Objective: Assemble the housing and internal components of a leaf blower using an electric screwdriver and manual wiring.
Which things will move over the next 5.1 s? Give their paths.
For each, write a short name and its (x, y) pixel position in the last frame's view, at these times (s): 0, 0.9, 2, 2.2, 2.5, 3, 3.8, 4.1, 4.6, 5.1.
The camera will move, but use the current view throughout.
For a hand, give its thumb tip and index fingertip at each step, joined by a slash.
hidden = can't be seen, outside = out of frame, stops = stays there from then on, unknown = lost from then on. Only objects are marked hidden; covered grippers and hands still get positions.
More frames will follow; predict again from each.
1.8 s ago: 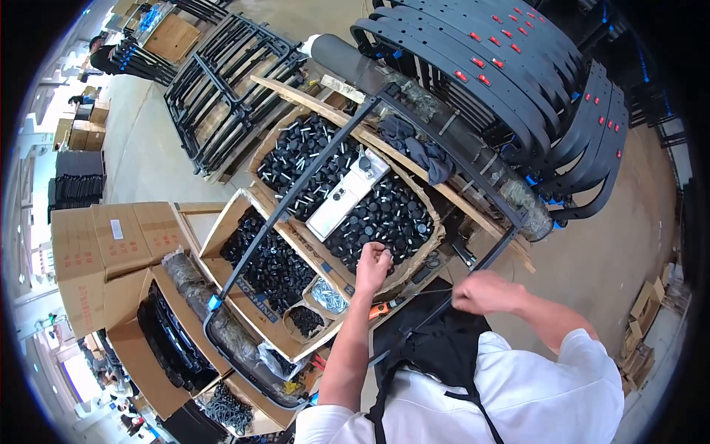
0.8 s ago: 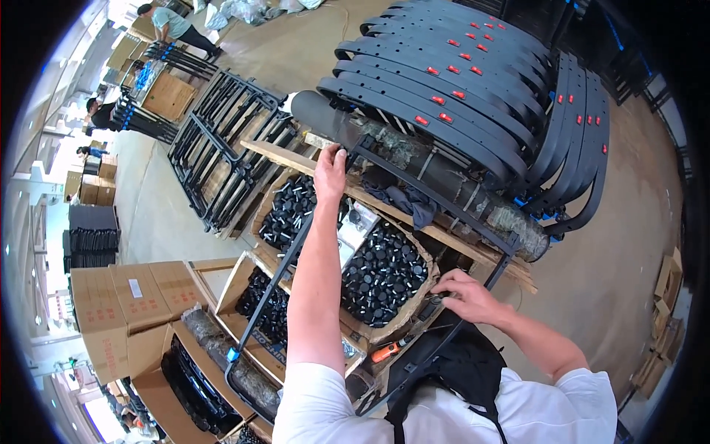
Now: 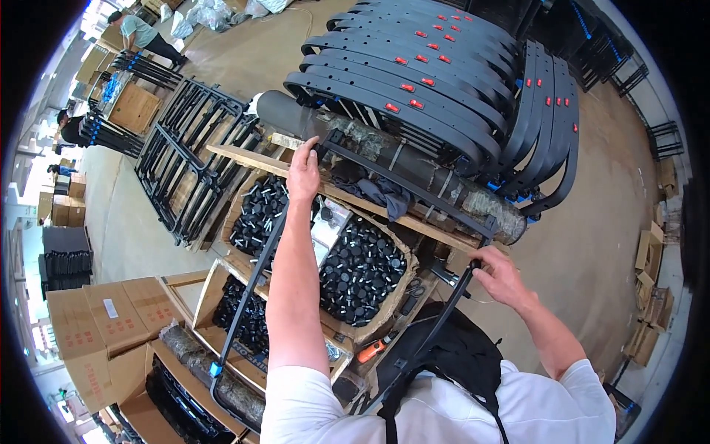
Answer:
black round threaded foot: (476, 264) (490, 246) (491, 237) (492, 241) (493, 246) (489, 242) (488, 244) (485, 244) hidden hidden
left hand: (313, 151)/(316, 138) (312, 148)/(319, 137) (319, 149)/(316, 138) (324, 149)/(321, 137) (318, 150)/(316, 139) (329, 147)/(312, 129) (332, 141)/(295, 118) (275, 150)/(255, 153) (330, 149)/(318, 145) (254, 231)/(247, 228)
right hand: (478, 274)/(471, 259) (494, 256)/(491, 241) (487, 247)/(504, 236) (498, 264)/(509, 247) (506, 257)/(507, 246) (496, 258)/(504, 243) (488, 247)/(504, 242) (484, 245)/(500, 240) (487, 243)/(500, 239) (491, 239)/(504, 237)

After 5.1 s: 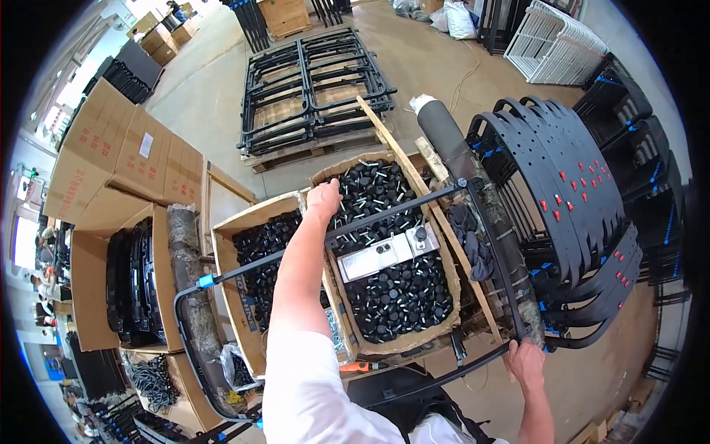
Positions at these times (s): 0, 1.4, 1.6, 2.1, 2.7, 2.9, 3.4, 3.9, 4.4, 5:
black round threaded foot: hidden (360, 325) (326, 343) (369, 397) hidden hidden hidden hidden hidden hidden
black round threaded foot: hidden (376, 327) (402, 329) (422, 385) (397, 325) (359, 270) (306, 226) (300, 229) hidden hidden
left hand: (338, 196)/(333, 188) (365, 329)/(362, 317) (334, 351)/(332, 339) (369, 406)/(373, 391) (373, 411)/(384, 400) (370, 411)/(380, 397) (370, 408)/(375, 398) (379, 410)/(381, 400) (373, 413)/(374, 399) (373, 410)/(370, 396)
right hand: (515, 343)/(523, 348) (381, 336)/(378, 320) (399, 342)/(399, 326) (418, 394)/(425, 379) (395, 336)/(394, 318) (359, 282)/(353, 266) (312, 232)/(301, 224) (292, 232)/(304, 220) (309, 236)/(307, 218) (296, 238)/(314, 219)

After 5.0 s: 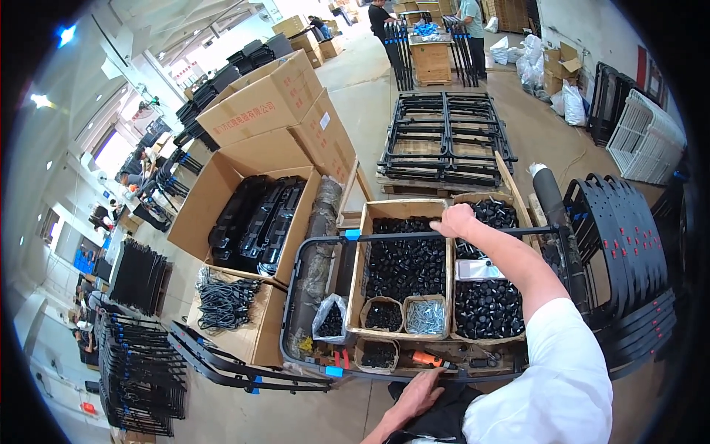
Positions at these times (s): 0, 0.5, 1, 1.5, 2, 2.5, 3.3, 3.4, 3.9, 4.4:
right hand: (435, 230)/(450, 223) (435, 230)/(444, 220) (436, 231)/(449, 220) (445, 228)/(453, 225) (441, 231)/(454, 221) (462, 232)/(461, 225) (458, 222)/(461, 219) (457, 221)/(458, 218) (463, 228)/(466, 225) (449, 228)/(452, 218)

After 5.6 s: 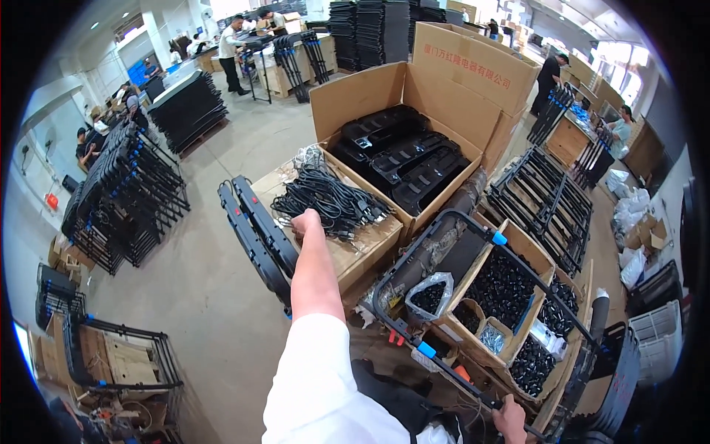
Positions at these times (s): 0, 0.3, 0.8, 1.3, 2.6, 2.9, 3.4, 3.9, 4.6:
black power cord: (302, 218) (300, 211) (282, 137) (333, 84) (456, 350) (455, 355) (454, 358) (458, 370) (465, 346)
left hand: (312, 216)/(303, 224) (308, 202)/(306, 209) (288, 133)/(295, 142) (346, 89)/(354, 98) (442, 364)/(443, 354) (441, 365)/(443, 353) (439, 367)/(441, 356) (445, 379)/(444, 370) (449, 361)/(436, 367)
right hand: (495, 412)/(508, 405) (494, 407)/(508, 405) (495, 416)/(507, 406) (498, 415)/(504, 411) (496, 413)/(500, 410) (494, 413)/(499, 411) (489, 404)/(498, 402) (496, 367)/(482, 370) (521, 314)/(514, 308)

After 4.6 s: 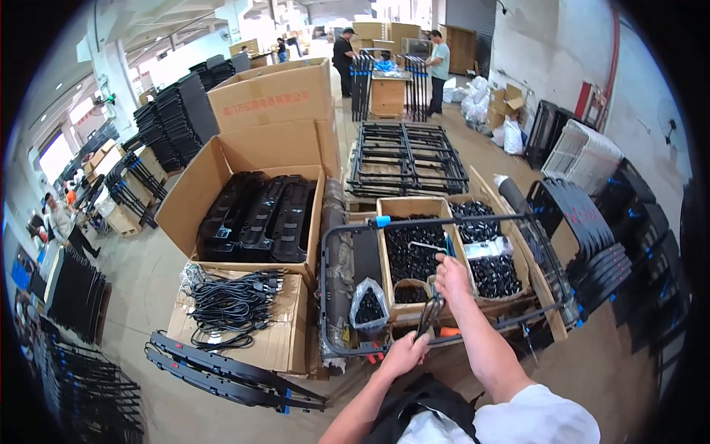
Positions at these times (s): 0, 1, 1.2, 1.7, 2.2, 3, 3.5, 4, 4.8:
black power cord: (428, 316) (458, 336) (452, 350) (430, 365) (388, 372) (369, 379) (365, 378) (362, 377) (355, 379)
left hand: (427, 337)/(423, 349) (414, 367)/(416, 352) (425, 353)/(432, 357) (413, 360)/(414, 358) (374, 373)/(378, 374) (358, 364)/(366, 362) (360, 360)/(367, 362) (358, 360)/(364, 363) (363, 395)/(361, 388)
right hand: (447, 256)/(437, 258) (462, 332)/(454, 345) (465, 349)/(459, 364) (439, 368)/(434, 376) (394, 368)/(394, 376) (372, 372)/(372, 382) (369, 372)/(367, 381) (365, 371)/(364, 381) (360, 361)/(354, 366)

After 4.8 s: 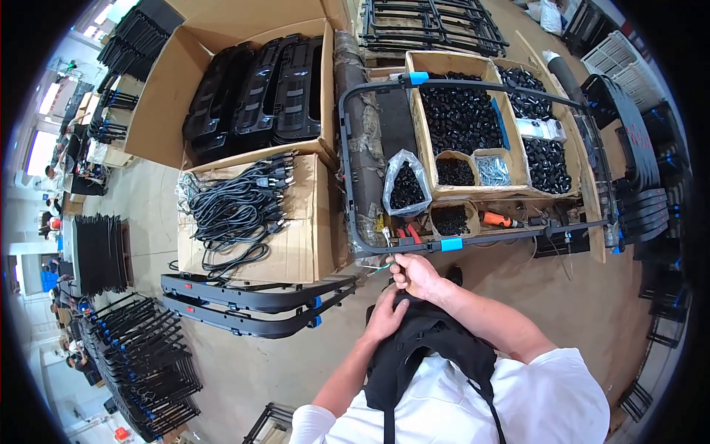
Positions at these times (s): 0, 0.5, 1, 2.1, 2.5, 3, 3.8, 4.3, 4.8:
black power cord: (392, 277) (389, 265) (393, 263) (381, 236) (385, 235) (392, 233) (389, 231) (393, 228) (393, 234)
small black plastic clip: hidden hidden hidden hidden hidden hidden (405, 180) (407, 195) (427, 267)
left hand: (400, 297)/(398, 287) (386, 287)/(395, 288) (396, 292)/(403, 288) (391, 256)/(396, 257) (393, 253)/(398, 255) stops
right hand: (397, 255)/(390, 262) (409, 234)/(412, 231) (393, 208)/(394, 217) (364, 204)/(368, 202) (364, 202)/(371, 199) (409, 187)/(409, 183) (405, 177)/(401, 175) (405, 190)/(408, 198) (433, 265)/(427, 266)

